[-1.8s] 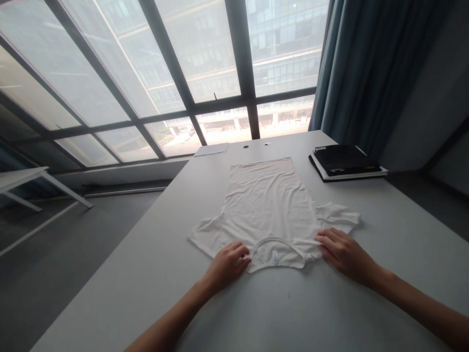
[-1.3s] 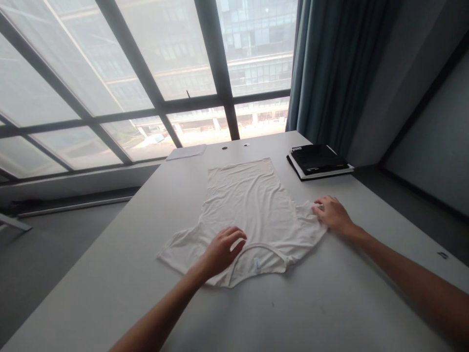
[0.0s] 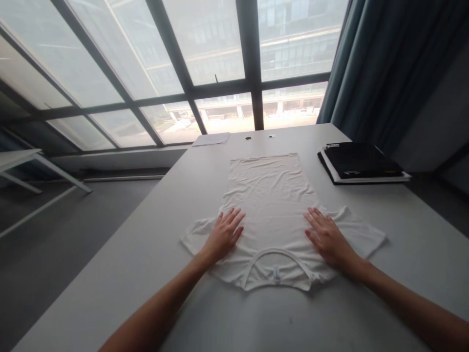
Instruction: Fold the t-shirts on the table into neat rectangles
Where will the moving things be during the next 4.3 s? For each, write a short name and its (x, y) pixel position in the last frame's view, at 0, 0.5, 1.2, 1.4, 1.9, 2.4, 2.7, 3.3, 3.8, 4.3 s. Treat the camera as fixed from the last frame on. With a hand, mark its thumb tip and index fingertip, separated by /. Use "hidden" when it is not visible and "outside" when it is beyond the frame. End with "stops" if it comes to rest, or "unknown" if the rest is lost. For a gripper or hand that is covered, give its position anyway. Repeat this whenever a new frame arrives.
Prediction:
left hand: (241, 226)/(245, 214) (202, 223)/(205, 218) (212, 249)/(215, 229) (206, 249)/(210, 233) (183, 224)/(188, 216) (179, 246)/(180, 241) (216, 238)/(220, 224) (247, 252)/(256, 234) (275, 264)/(287, 244) (274, 271)/(287, 250)
right hand: (307, 230)/(302, 215) (306, 233)/(302, 219) (308, 235)/(304, 220) (308, 236)/(303, 220) (308, 236)/(304, 220) (308, 235)/(305, 221) (315, 230)/(308, 215) (343, 223)/(338, 208) (300, 254)/(293, 230) (307, 243)/(305, 221)

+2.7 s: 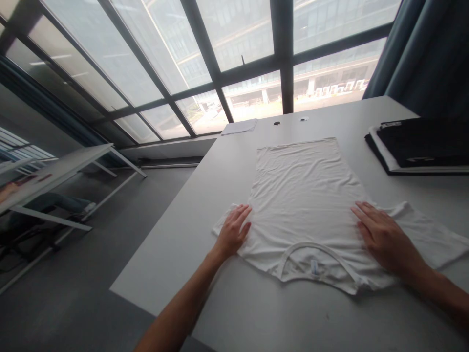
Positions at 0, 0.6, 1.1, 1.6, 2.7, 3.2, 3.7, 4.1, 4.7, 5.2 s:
white t-shirt: (302, 200) (300, 195) (300, 194) (298, 195) (300, 198) (301, 198) (302, 199) (302, 200) (306, 210) (300, 210)
left hand: (247, 223)/(250, 210) (278, 240)/(287, 223) (310, 255)/(324, 237) (308, 262)/(324, 243) (281, 216)/(283, 203) (280, 216)/(283, 204) (280, 216)/(282, 203) (283, 218)/(281, 201) (278, 222)/(275, 205) (258, 180)/(265, 176)
right hand: (358, 225)/(350, 208) (400, 220)/(392, 202) (340, 249)/(331, 223) (348, 238)/(345, 214) (394, 215)/(392, 206) (388, 219)/(388, 205) (386, 221)/(388, 204) (386, 222)/(387, 201) (353, 241)/(346, 220) (350, 172)/(330, 171)

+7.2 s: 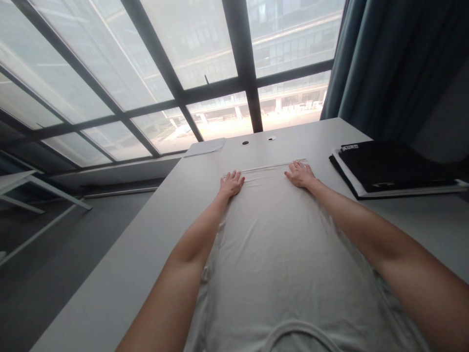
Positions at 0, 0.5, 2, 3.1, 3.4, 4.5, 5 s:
white t-shirt: (274, 239) (274, 239) (276, 243) (279, 252) (278, 256) (275, 250) (275, 250)
left hand: (245, 178)/(241, 172) (255, 182)/(253, 171) (251, 232)/(245, 216) (272, 257)/(278, 237) (240, 310)/(246, 276) (330, 310)/(330, 274) (329, 306)/(331, 274)
right hand: (285, 173)/(289, 165) (279, 174)/(282, 165) (297, 220)/(296, 206) (298, 234)/(291, 217) (335, 275)/(316, 251) (401, 278)/(380, 250) (372, 296)/(353, 264)

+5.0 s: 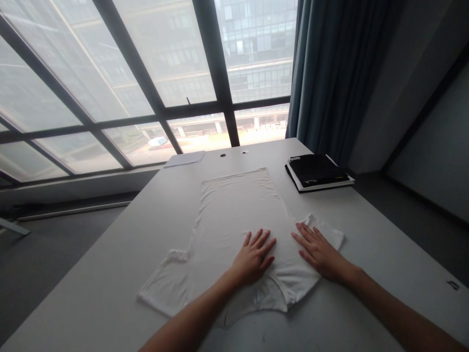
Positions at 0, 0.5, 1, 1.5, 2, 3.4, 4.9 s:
right hand: (300, 249)/(291, 233) (302, 247)/(297, 227) (315, 232)/(314, 216) (308, 233)/(306, 218) (308, 243)/(304, 224) (332, 232)/(332, 228) (313, 233)/(305, 233)

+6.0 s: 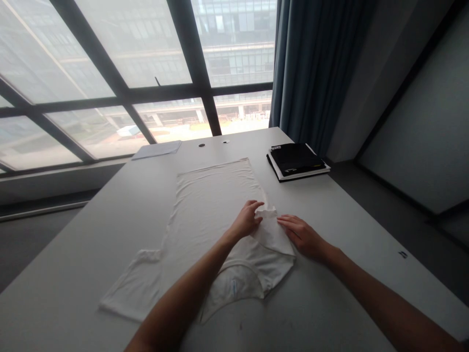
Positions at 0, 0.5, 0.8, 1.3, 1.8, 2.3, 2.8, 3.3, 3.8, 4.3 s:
left hand: (260, 219)/(265, 205) (255, 245)/(267, 237) (255, 236)/(266, 234) (252, 238)/(260, 236) (249, 242)/(256, 243) (263, 212)/(261, 211) (277, 226)/(277, 210) (274, 226)/(277, 210) (275, 226)/(278, 209) (282, 235)/(283, 215)
right hand: (287, 229)/(275, 222) (283, 230)/(273, 219) (281, 232)/(272, 220) (280, 232)/(272, 221) (279, 233)/(272, 220) (279, 234)/(271, 221) (285, 223)/(278, 211) (279, 230)/(274, 214) (297, 256)/(285, 230) (296, 243)/(285, 219)

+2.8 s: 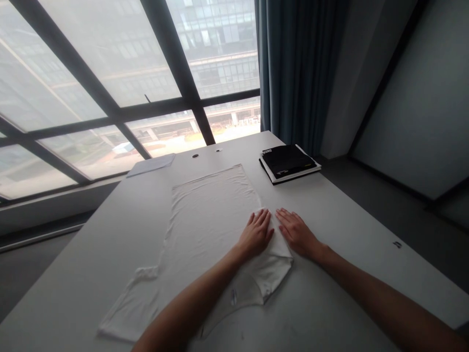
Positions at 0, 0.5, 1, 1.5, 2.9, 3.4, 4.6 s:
left hand: (273, 230)/(272, 214) (270, 229)/(272, 213) (271, 230)/(273, 213) (279, 238)/(278, 218) (268, 227)/(265, 211) (270, 227)/(264, 211) (194, 268)/(195, 250)
right hand: (280, 226)/(273, 214) (276, 234)/(269, 217) (295, 258)/(280, 233) (292, 245)/(280, 222) (278, 254)/(273, 235) (279, 255)/(272, 235) (241, 232)/(249, 214)

